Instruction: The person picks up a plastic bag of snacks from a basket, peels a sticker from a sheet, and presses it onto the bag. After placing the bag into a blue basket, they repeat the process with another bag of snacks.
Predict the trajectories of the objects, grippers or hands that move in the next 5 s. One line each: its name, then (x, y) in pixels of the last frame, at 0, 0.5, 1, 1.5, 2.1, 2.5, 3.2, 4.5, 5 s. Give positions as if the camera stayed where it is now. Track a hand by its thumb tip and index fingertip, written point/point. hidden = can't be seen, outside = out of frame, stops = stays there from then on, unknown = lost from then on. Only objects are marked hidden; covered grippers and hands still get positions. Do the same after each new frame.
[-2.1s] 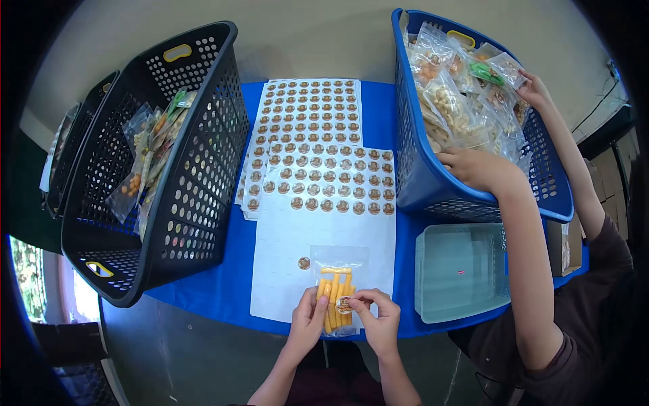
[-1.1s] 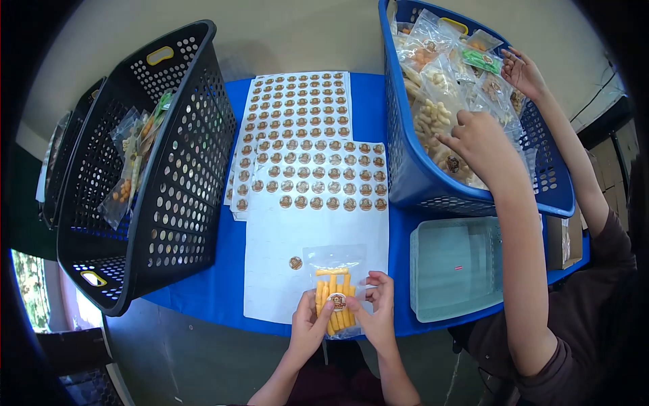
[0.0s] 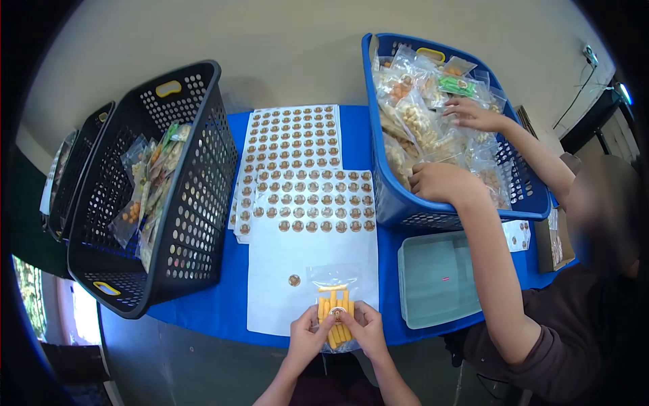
clear bag of yellow snack sticks: (336, 310) (353, 308) (341, 303) (320, 298) (301, 289) (279, 285) (275, 293) (316, 277) (315, 289)
round brown sticker: (338, 314) (361, 320) (344, 313) (316, 304) (283, 295) (255, 290) hidden hidden hidden
left hand: (330, 314)/(328, 306) (354, 323)/(352, 312) (338, 314)/(337, 305) (307, 302)/(308, 299) (272, 296)/(277, 289) (247, 293)/(253, 286) (247, 266)/(253, 270) (331, 298)/(321, 258) (319, 307)/(331, 291)
right hand: (343, 313)/(342, 309) (367, 313)/(362, 309) (350, 309)/(349, 309) (314, 306)/(318, 301) (280, 301)/(285, 290) (258, 295)/(262, 288) (259, 283)/(277, 269) (330, 280)/(333, 283) (319, 298)/(331, 272)

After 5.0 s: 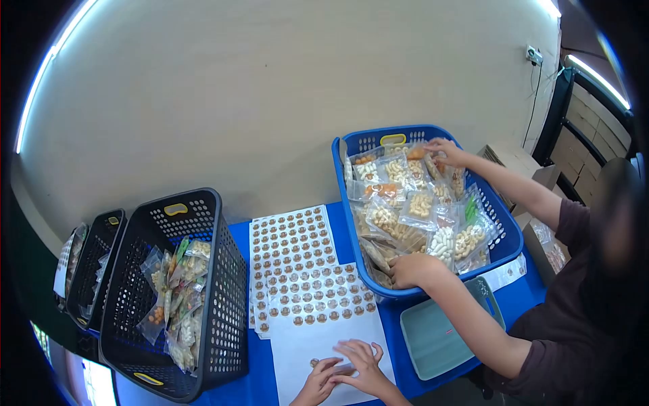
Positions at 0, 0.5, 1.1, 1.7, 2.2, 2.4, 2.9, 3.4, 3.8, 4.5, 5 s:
clear bag of yellow snack sticks: (334, 366) (335, 376) (351, 347) (328, 332) (438, 224) stops
left hand: (337, 378)/(344, 365) (335, 372)/(338, 368) (344, 363)/(324, 340) (325, 375)/(329, 359) outside outside outside outside outside outside outside
right hand: (334, 372)/(340, 353) (358, 376)/(357, 372) (387, 364)/(384, 364) (357, 387)/(363, 359) (369, 375)/(365, 367) outside outside outside outside outside outside

